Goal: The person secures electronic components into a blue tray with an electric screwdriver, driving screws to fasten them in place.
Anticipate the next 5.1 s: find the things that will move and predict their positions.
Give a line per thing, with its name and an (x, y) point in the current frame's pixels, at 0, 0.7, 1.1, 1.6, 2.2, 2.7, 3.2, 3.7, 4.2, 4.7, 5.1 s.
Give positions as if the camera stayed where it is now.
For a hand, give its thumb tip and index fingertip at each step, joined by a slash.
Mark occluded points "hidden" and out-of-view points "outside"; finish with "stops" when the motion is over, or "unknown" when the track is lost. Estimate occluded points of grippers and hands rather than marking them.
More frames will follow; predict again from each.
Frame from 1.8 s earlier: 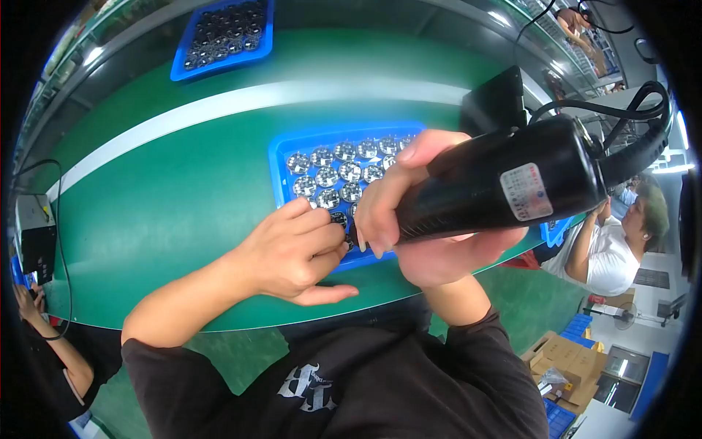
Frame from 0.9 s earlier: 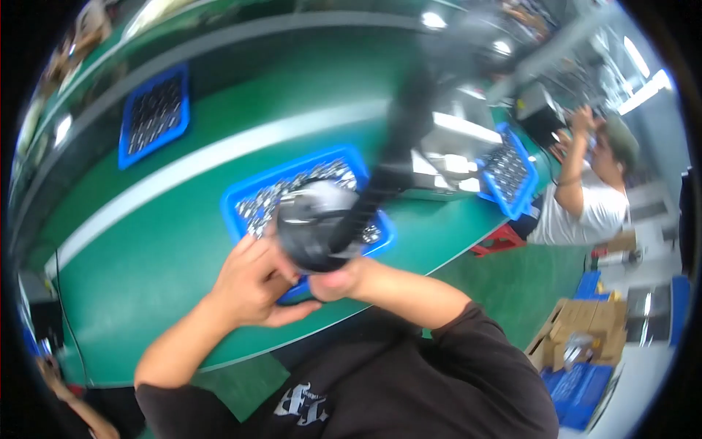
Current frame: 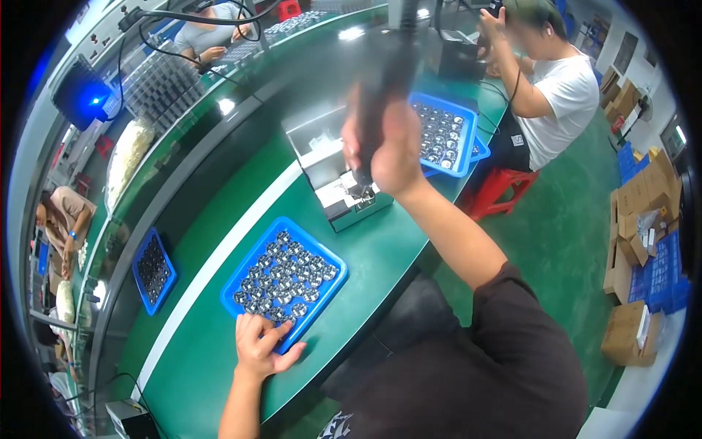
black electric screwdriver: (373, 115) (315, 207) (236, 278) (236, 289) (253, 311) (266, 324) (344, 171) (383, 107) (257, 275) (249, 285) (239, 290)
left hand: (302, 344)/(288, 327) (289, 349)/(274, 334) (296, 349)/(281, 332) (294, 350)/(280, 332) (296, 349)/(281, 331) (302, 350)/(286, 331) (313, 354)/(292, 328) (289, 352)/(271, 346) (292, 357)/(277, 344) (297, 355)/(280, 345) (300, 351)/(283, 341)
right hand: (399, 101)/(349, 99) (361, 177)/(274, 181) (251, 273)/(223, 274) (243, 299)/(233, 298) (254, 328)/(239, 317) (267, 355)/(243, 330) (395, 178)/(303, 166) (412, 90)/(357, 101) (279, 258)/(226, 256) (278, 291)/(232, 289) (252, 299)/(230, 289)

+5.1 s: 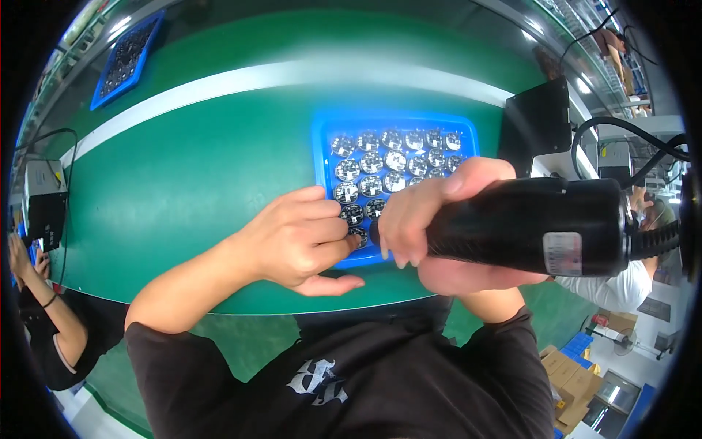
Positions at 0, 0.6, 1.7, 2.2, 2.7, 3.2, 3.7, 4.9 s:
black electric screwdriver: (516, 225) (471, 198) (593, 264) (505, 240) (497, 241) (468, 293) (490, 287) (640, 226)
left hand: (350, 275)/(342, 247) (344, 276)/(340, 248) (346, 272)/(344, 244) (349, 271)/(336, 244) (351, 266)/(331, 251) (356, 275)/(336, 245) (375, 278)/(363, 249) (447, 259)/(458, 229)
right hand: (556, 290)/(443, 169) (505, 286)/(396, 160) (609, 341)/(504, 165) (547, 314)/(409, 193) (535, 313)/(414, 199) (406, 321)/(400, 272) (532, 330)/(468, 237) (652, 265)/(612, 166)

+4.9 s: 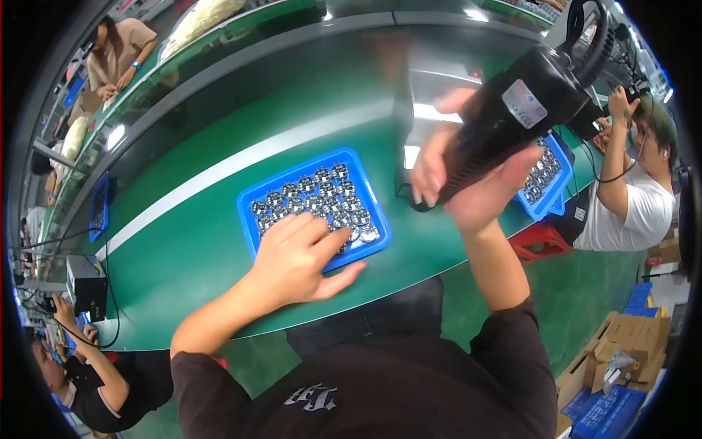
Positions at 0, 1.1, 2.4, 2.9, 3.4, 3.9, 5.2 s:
black electric screwdriver: (499, 126) (381, 133) (496, 131) (393, 123) (390, 140) (376, 162) (468, 105)
left hand: (353, 262)/(346, 235) (372, 258)/(355, 224) (368, 242)/(352, 220) (370, 249)/(348, 228) (367, 249)/(347, 231) (367, 246)/(349, 231) (348, 244)/(336, 226)
right hand: (549, 153)/(428, 101) (409, 166)/(343, 141) (544, 144)/(452, 101) (425, 144)/(333, 146) (423, 154)/(333, 154) (403, 194)/(333, 175) (523, 123)/(399, 92)

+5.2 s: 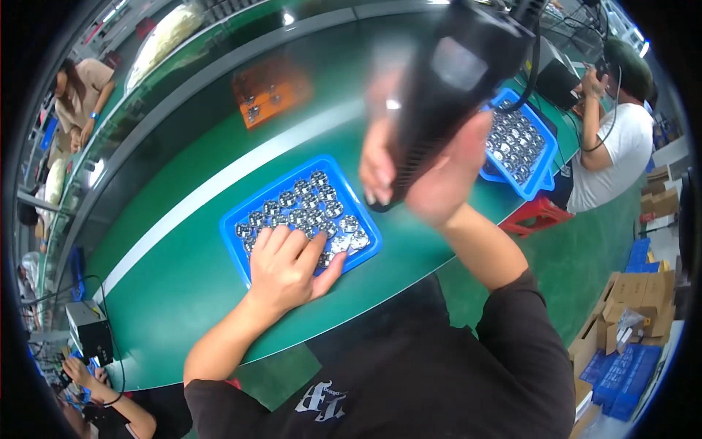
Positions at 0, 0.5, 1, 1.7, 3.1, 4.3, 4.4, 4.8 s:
black electric screwdriver: (444, 99) (354, 133) (299, 157) (336, 149) (339, 150) stops
right hand: (506, 112)/(367, 94) (381, 162)/(299, 148) (328, 191)/(288, 164) (371, 153)/(300, 144) (371, 153)/(305, 143) stops

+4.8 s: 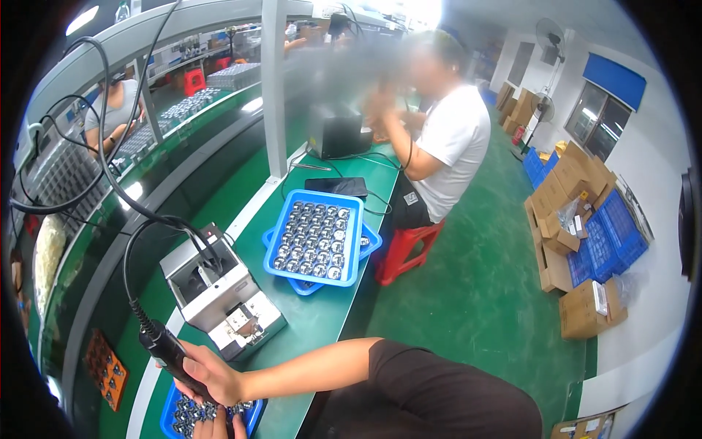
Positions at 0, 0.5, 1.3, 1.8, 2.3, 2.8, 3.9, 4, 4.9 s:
black electric screwdriver: (175, 360) (178, 359) (178, 361) (176, 362) (176, 360) (177, 360) (243, 279) (258, 243) (163, 353)
right hand: (187, 358)/(159, 361) (190, 359)/(160, 359) (188, 360)/(161, 360) (189, 359)/(161, 361) (189, 358)/(162, 360) (189, 360)/(162, 361) (290, 244)/(194, 271) (309, 205)/(205, 236) (171, 347)/(146, 357)

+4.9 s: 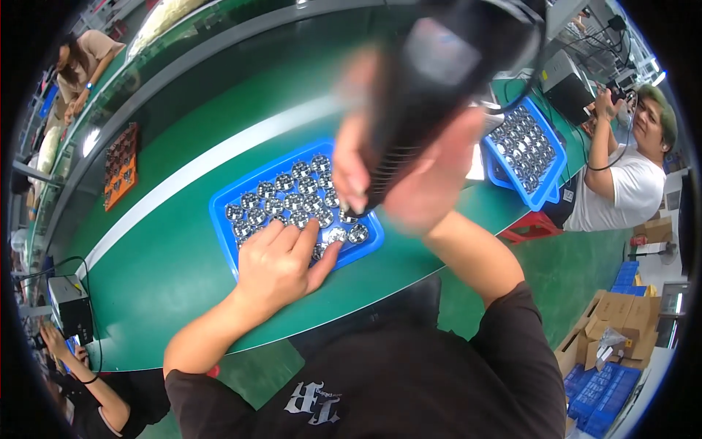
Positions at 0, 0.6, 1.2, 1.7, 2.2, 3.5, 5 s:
black electric screwdriver: (422, 99) (384, 114) (372, 164) (432, 153) (588, 147) (338, 146) (568, 112)
left hand: (327, 243)/(314, 221) (335, 250)/(313, 224) (357, 249)/(323, 240) (344, 254)/(315, 230) (299, 254)/(283, 252) (310, 279)/(301, 245) (302, 269)/(300, 238)
right hand: (504, 103)/(334, 90) (435, 135)/(304, 134) (413, 197)/(328, 160) (497, 181)/(366, 125) (630, 168)/(559, 102) (386, 184)/(272, 156) (615, 129)/(542, 73)

